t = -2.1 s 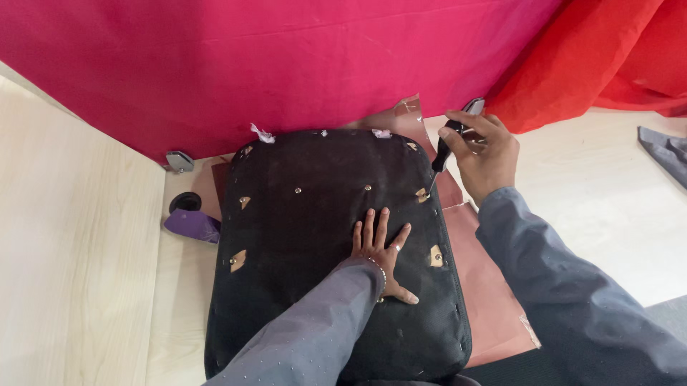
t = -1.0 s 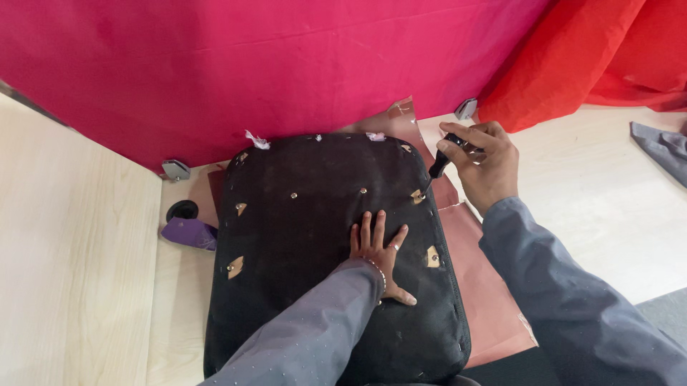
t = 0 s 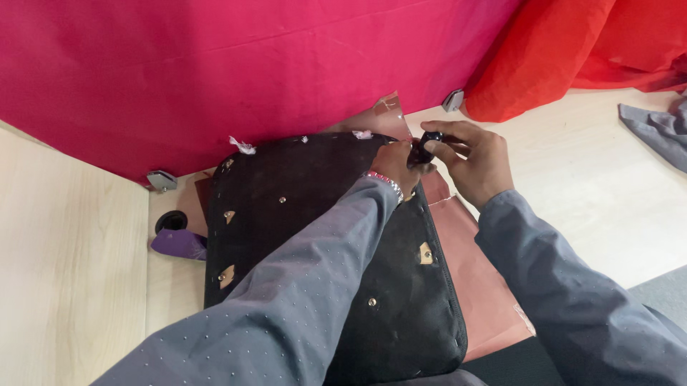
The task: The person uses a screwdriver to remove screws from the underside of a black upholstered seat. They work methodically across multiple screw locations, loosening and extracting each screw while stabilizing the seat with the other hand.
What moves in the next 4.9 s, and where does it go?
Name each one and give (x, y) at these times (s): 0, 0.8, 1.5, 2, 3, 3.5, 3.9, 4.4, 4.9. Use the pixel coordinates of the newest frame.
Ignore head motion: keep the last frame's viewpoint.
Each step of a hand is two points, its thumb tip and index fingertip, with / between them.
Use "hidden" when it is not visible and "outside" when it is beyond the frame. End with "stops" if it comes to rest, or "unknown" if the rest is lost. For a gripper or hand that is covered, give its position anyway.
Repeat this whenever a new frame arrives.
black-handled screwdriver: (423, 152) (425, 144) (430, 155) (415, 160) (412, 163) (411, 159) (413, 160) (413, 160) (424, 159)
left hand: (437, 169)/(421, 157) (440, 153)/(434, 138) (426, 185)/(406, 164) (374, 278)/(359, 221) (376, 270)/(363, 220) stops
right hand: (430, 143)/(424, 123) (438, 144)/(429, 121) (443, 137)/(438, 119) (424, 142)/(419, 119) (416, 140)/(414, 123) (419, 136)/(413, 113) (424, 139)/(413, 118) (422, 143)/(418, 117) (434, 136)/(438, 120)

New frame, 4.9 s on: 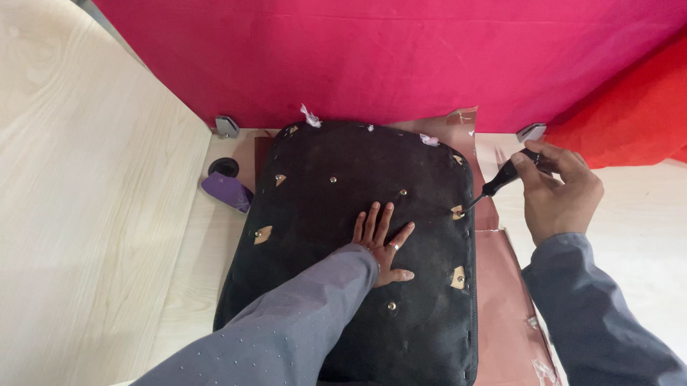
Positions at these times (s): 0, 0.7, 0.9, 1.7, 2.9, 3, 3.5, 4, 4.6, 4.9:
right hand: (519, 160)/(528, 146) (507, 165)/(515, 149) (507, 161)/(507, 141) (512, 154)/(513, 138) (505, 157)/(507, 134) (499, 163)/(503, 142) (491, 163)/(507, 147) (516, 160)/(512, 137) (505, 161)/(517, 140) (505, 156)/(508, 131)

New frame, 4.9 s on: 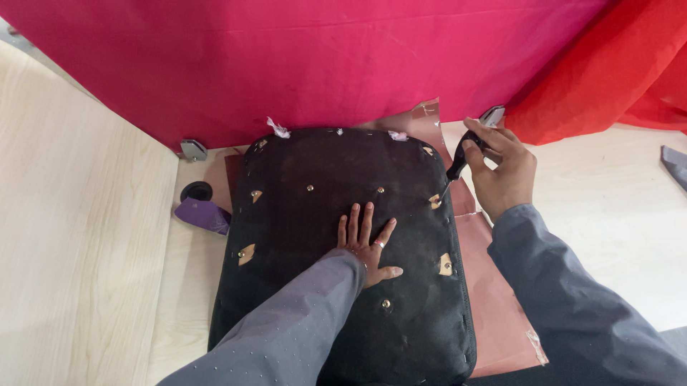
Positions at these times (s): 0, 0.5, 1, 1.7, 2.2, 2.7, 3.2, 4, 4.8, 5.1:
black-handled screwdriver: (457, 164) (462, 166) (465, 165) (452, 172) (453, 174) (462, 180) (480, 182) (471, 180) (471, 175) (473, 172)
metal screw: hidden hidden hidden (373, 264) (373, 264) (373, 264) (373, 264) (373, 264) (380, 238) (377, 234)
left hand: (401, 269)/(394, 218) (400, 270)/(393, 217) (400, 271)/(392, 220) (280, 276)/(246, 259) (260, 302)/(228, 341) (245, 293)/(208, 320) (365, 311)/(350, 273) (348, 296)/(331, 272) (378, 244)/(372, 243) (375, 242)/(379, 228)
right hand: (469, 144)/(468, 120) (473, 147)/(475, 130) (469, 158)/(476, 131) (451, 169)/(453, 144) (452, 172)/(451, 148) (464, 174)/(464, 149) (491, 175)/(497, 149) (472, 173)/(484, 141) (486, 158)/(485, 132) (497, 153)/(493, 132)

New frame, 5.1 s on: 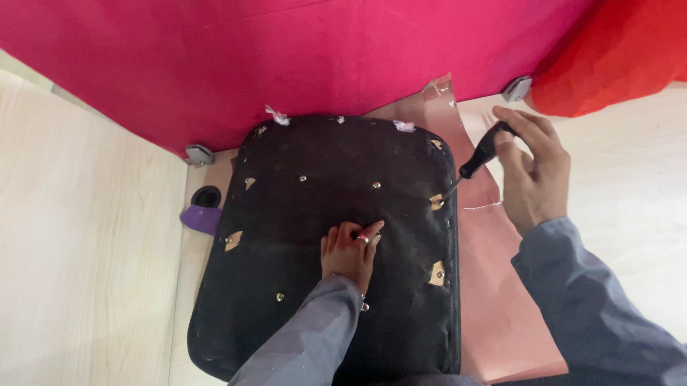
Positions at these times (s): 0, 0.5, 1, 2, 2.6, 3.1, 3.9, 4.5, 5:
black-handled screwdriver: (476, 161) (459, 155) (453, 152) (464, 155) (467, 155) (464, 153) (462, 154) (484, 158) (502, 158)
metal screw: (371, 235) (372, 234) (374, 235) (374, 236) (375, 237) (376, 238) (375, 238) (389, 204) (430, 119)
left hand: (377, 240)/(381, 224) (378, 239)/(382, 223) (378, 237)/(383, 222) (377, 238)/(382, 226) (378, 241)/(384, 226) (378, 242)/(384, 227) (378, 242)/(384, 227) (390, 203)/(389, 201) (427, 119)/(422, 116)
right hand: (503, 137)/(497, 112) (464, 126)/(465, 95) (457, 124)/(460, 101) (463, 133)/(487, 110) (469, 134)/(484, 108) (474, 134)/(470, 97) (469, 133)/(471, 98) (487, 141)/(503, 119) (520, 142)/(533, 129)

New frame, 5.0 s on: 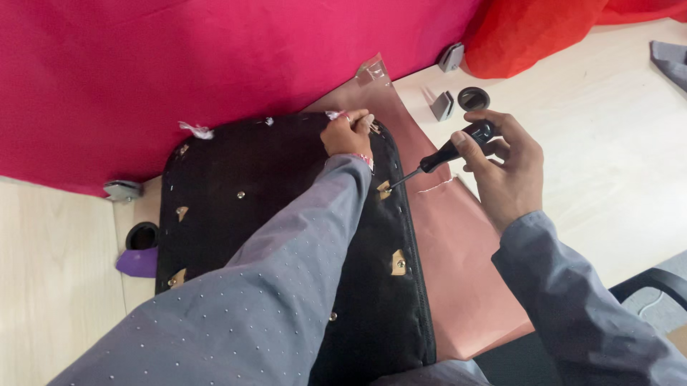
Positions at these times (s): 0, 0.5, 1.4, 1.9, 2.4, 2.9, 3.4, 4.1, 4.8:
black-handled screwdriver: (440, 155) (442, 153) (444, 153) (443, 154) (444, 155) (445, 155) (443, 154) (442, 102) (415, 58)
metal screw: (368, 120) (380, 121) (378, 117) (380, 121) (377, 122) (382, 120) (383, 120) (381, 119) (376, 116)
left hand: (370, 116)/(365, 113) (382, 121)/(382, 115) (387, 118)/(382, 106) (392, 119)/(386, 115) (386, 119)/(381, 113) (393, 118)/(383, 110) (389, 118)/(389, 114) (384, 119)/(384, 109) (384, 120)/(377, 104)
right hand: (454, 137)/(466, 119) (457, 133)/(469, 117) (464, 131)/(473, 117) (469, 130)/(477, 119) (470, 132)/(479, 121) (472, 131)/(480, 118) (464, 131)/(474, 118) (460, 85)/(478, 52) (427, 37)/outside

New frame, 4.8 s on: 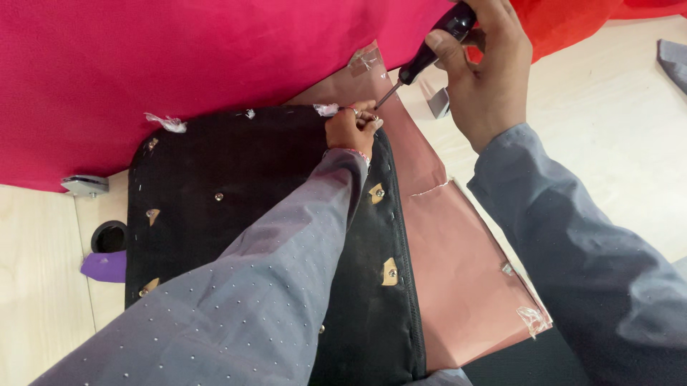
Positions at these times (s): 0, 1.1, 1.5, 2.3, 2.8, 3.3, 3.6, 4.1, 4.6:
black-handled screwdriver: (419, 61) (404, 69) (399, 64) (384, 71) (378, 72) (383, 64) (378, 64) (372, 61) (383, 59)
right hand: (433, 39)/outside (413, 55)/(411, 3) (408, 45)/(402, 7) (381, 46)/(376, 6) (390, 58)/(368, 15) (390, 41)/(383, 3) (377, 35)/(370, 4) (382, 32)/outside (380, 19)/outside

